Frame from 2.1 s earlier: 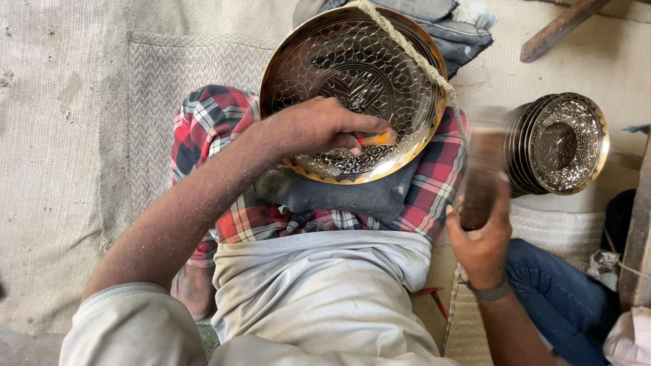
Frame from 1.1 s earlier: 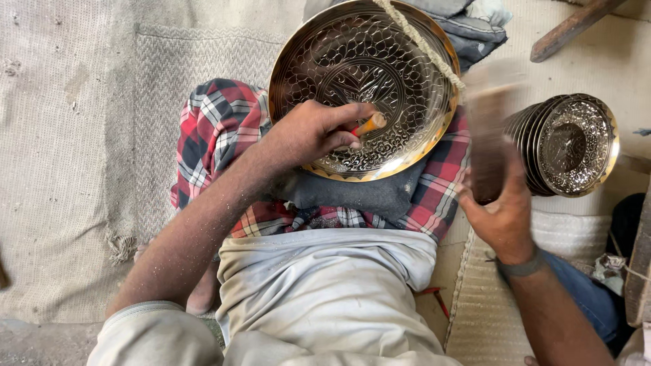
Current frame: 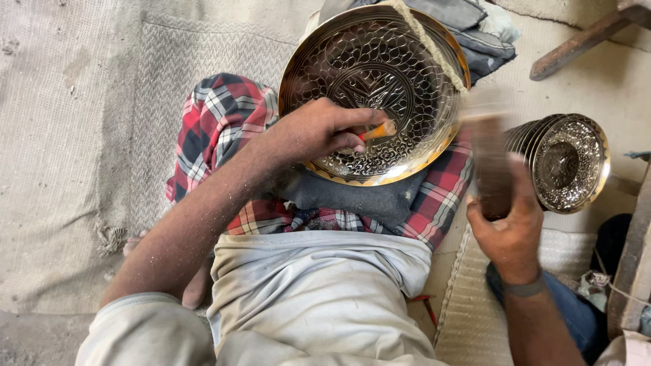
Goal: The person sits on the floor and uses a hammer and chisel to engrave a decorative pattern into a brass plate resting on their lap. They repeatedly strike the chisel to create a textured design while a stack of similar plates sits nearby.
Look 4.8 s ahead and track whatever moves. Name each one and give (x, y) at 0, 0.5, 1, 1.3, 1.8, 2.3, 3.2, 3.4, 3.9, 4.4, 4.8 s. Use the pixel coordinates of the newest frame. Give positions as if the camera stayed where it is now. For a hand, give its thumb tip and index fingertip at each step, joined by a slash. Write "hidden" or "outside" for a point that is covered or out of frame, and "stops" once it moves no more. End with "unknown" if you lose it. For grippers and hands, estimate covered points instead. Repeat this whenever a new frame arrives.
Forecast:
orange-handled chisel: (374, 133) (361, 121) (337, 123) (338, 125) (338, 126) (335, 125) (318, 129) (318, 128) (323, 133) (319, 128) (306, 124)
wooden bar mallet: (491, 168) (479, 144) (460, 92) (437, 108) (439, 134) (451, 108) (444, 69) (405, 99) (413, 118) (404, 89) (414, 99)
left hand: (365, 149)/(388, 116) (359, 136)/(365, 100) (341, 139)/(333, 107) (340, 142)/(333, 110) (339, 141)/(337, 108) (338, 142)/(336, 109) (330, 144)/(310, 116) (329, 144)/(310, 116) (333, 146)/(314, 116) (331, 146)/(313, 117) (327, 138)/(306, 115)
right hand: (470, 200)/(516, 157) (461, 196)/(505, 137) (465, 157)/(479, 91) (457, 161)/(466, 92) (482, 170)/(448, 116) (469, 170)/(483, 99) (436, 140)/(450, 47) (461, 140)/(418, 75) (480, 133)/(413, 92) (449, 148)/(427, 67) (474, 151)/(442, 82)

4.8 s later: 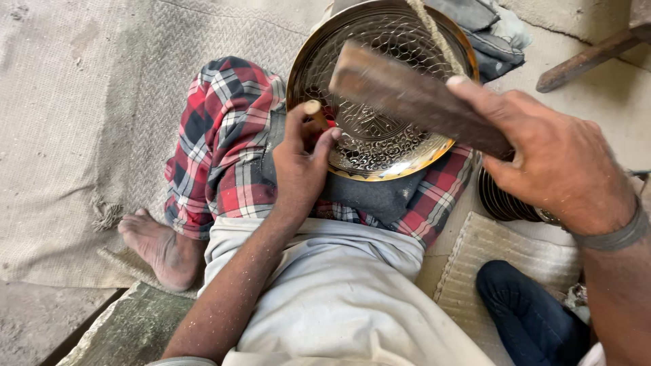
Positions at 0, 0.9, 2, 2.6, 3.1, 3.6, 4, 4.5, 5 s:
orange-handled chisel: (319, 117) (335, 122) (337, 124) (376, 136) (381, 139) stops
wooden bar mallet: (432, 102) (422, 102) (425, 106) (456, 154) (467, 166) (498, 156) (457, 175) (458, 162) (479, 161)
left hand: (339, 133)/(320, 108) (345, 138)/(330, 109) (348, 140)/(334, 112) (372, 156)/(384, 117) (376, 160)/(389, 123) (375, 158)/(391, 120) (375, 157)/(395, 124) (378, 156)/(390, 123) (380, 153)/(395, 119)
right hand: (487, 158)/(464, 87) (482, 156)/(454, 83) (490, 157)/(456, 90) (474, 195)/(486, 143) (493, 208)/(489, 158) (480, 211)/(528, 155) (478, 222)/(486, 166) (479, 219)/(490, 164) (481, 214)/(511, 161)

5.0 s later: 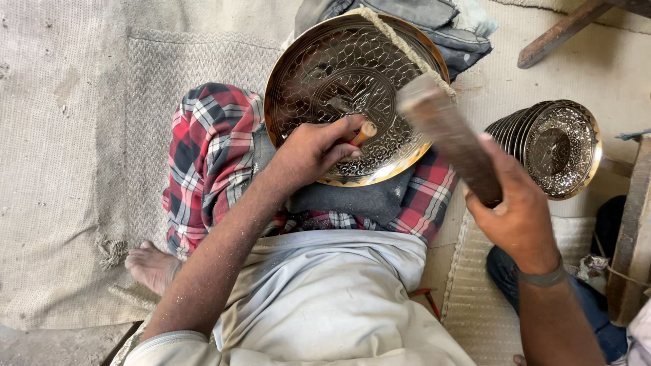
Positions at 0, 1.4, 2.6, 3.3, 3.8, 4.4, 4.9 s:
orange-handled chisel: (360, 136) (365, 137) (389, 171) (387, 172) (385, 175) (410, 168) (424, 166)
wooden bar mallet: (458, 145) (450, 172) (451, 212) (433, 208) (475, 220) (484, 206) (462, 215)
left hand: (359, 152)/(367, 117) (362, 156)/(373, 122) (378, 178)/(409, 165) (376, 177)/(407, 168) (374, 176)/(405, 170) (397, 180)/(425, 155) (416, 179)/(453, 164)
right hand: (469, 197)/(487, 142) (472, 210)/(470, 161) (438, 239)/(468, 216) (434, 241)/(458, 212) (442, 231)/(484, 213) (459, 232)/(504, 207) (444, 243)/(479, 218)

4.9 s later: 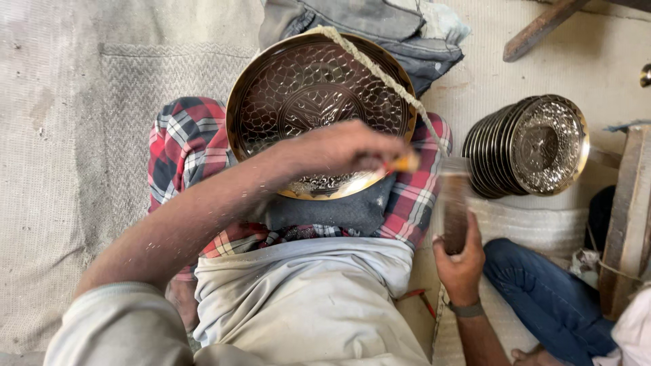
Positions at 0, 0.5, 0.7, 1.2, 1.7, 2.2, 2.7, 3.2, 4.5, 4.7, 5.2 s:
large engraved brass plate: (321, 114) (321, 114) (321, 114) (321, 114) (321, 114) (321, 114) (330, 100) (330, 103) (330, 98) stops
orange-handled chisel: (400, 164) (266, 174) (255, 178) (458, 240) (434, 198) (197, 63) (233, 90) (235, 67) (349, 162) (350, 162) (344, 164)
wooden bar mallet: (454, 208) (432, 216) (428, 211) (420, 215) (424, 210) (425, 222) (425, 222) (425, 222) (408, 221) (392, 198) (384, 202)
left hand: (393, 177)/(428, 160) (282, 189)/(264, 154) (276, 194)/(251, 161) (443, 261)/(448, 228) (449, 222)/(439, 189) (213, 85)/(208, 62) (249, 118)/(240, 91) (252, 85)/(236, 59) (337, 175)/(369, 154) (334, 174)/(367, 154) (328, 175)/(362, 157)
right hand: (438, 238)/(471, 210) (420, 227)/(435, 207) (420, 223)/(434, 207) (410, 226)/(425, 210) (417, 224)/(432, 208) (395, 174)/(412, 160) (375, 135)/(395, 114) (391, 135)/(393, 137) (381, 243)/(408, 225) (390, 229)/(412, 213) (386, 234)/(406, 217)

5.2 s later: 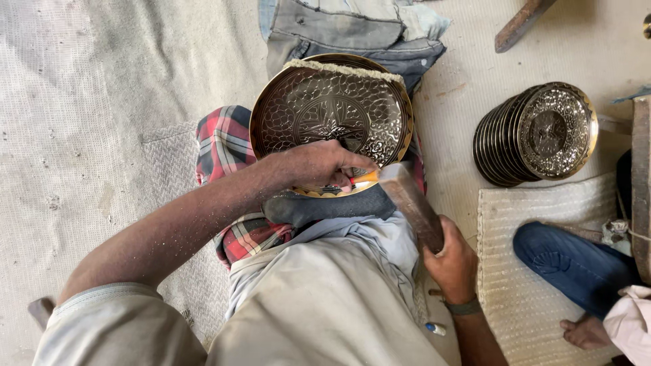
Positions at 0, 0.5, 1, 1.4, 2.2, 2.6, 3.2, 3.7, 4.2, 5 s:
orange-handled chisel: (363, 179) (364, 180) (363, 171) (365, 156) (361, 151) (361, 152) (359, 143) stops
wooden bar mallet: (414, 208) (452, 210) (417, 192) (454, 180) (439, 161) (438, 196) (477, 145) (441, 152) (446, 162) (518, 162)
left hand: (350, 192)/(379, 169) (350, 191)/(378, 172) (353, 186)/(375, 159) (358, 173)/(373, 141) (352, 170)/(369, 141) (350, 168)/(370, 140) (349, 163)/(362, 134) (356, 163)/(367, 134) stops
right hand: (425, 241)/(442, 219) (424, 240)/(443, 211) (430, 230)/(449, 205) (433, 215)/(453, 189) (437, 214)/(454, 179) (438, 218)/(460, 181) (442, 198)/(464, 171) (442, 203)/(456, 170) (438, 209)/(461, 171) (459, 195)/(491, 177)

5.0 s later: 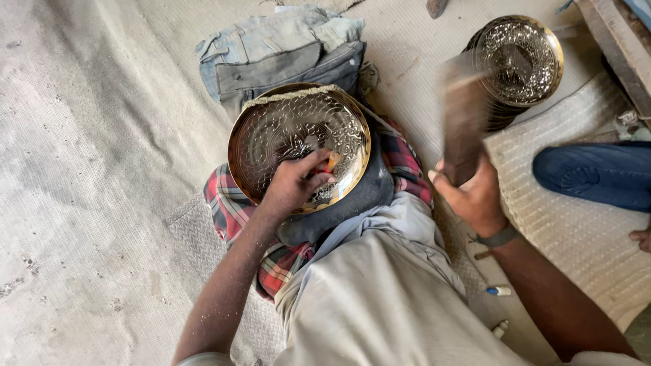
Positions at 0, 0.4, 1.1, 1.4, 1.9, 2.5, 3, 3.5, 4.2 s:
orange-handled chisel: (330, 165) (329, 167) (334, 172) (334, 170) (329, 167) (333, 171) (334, 168) (301, 143) (323, 176)
wooden bar mallet: (463, 127) (400, 151) (413, 181) (408, 167) (399, 164) (407, 179) (411, 163) (396, 121) (406, 165)
left hand: (332, 182)/(328, 152) (329, 183)/(327, 155) (334, 186)/(336, 156) (332, 185)/(334, 155) (330, 181)/(331, 155) (333, 184)/(338, 155) (333, 182)/(339, 155) (309, 161)/(298, 141) (334, 184)/(317, 162)
right hand: (431, 175)/(449, 148) (420, 187)/(425, 149) (427, 197)/(432, 161) (427, 200)/(435, 163) (428, 200)/(433, 163) (429, 198)/(433, 163) (428, 200)/(432, 166) (394, 179)/(410, 149) (421, 188)/(425, 160)

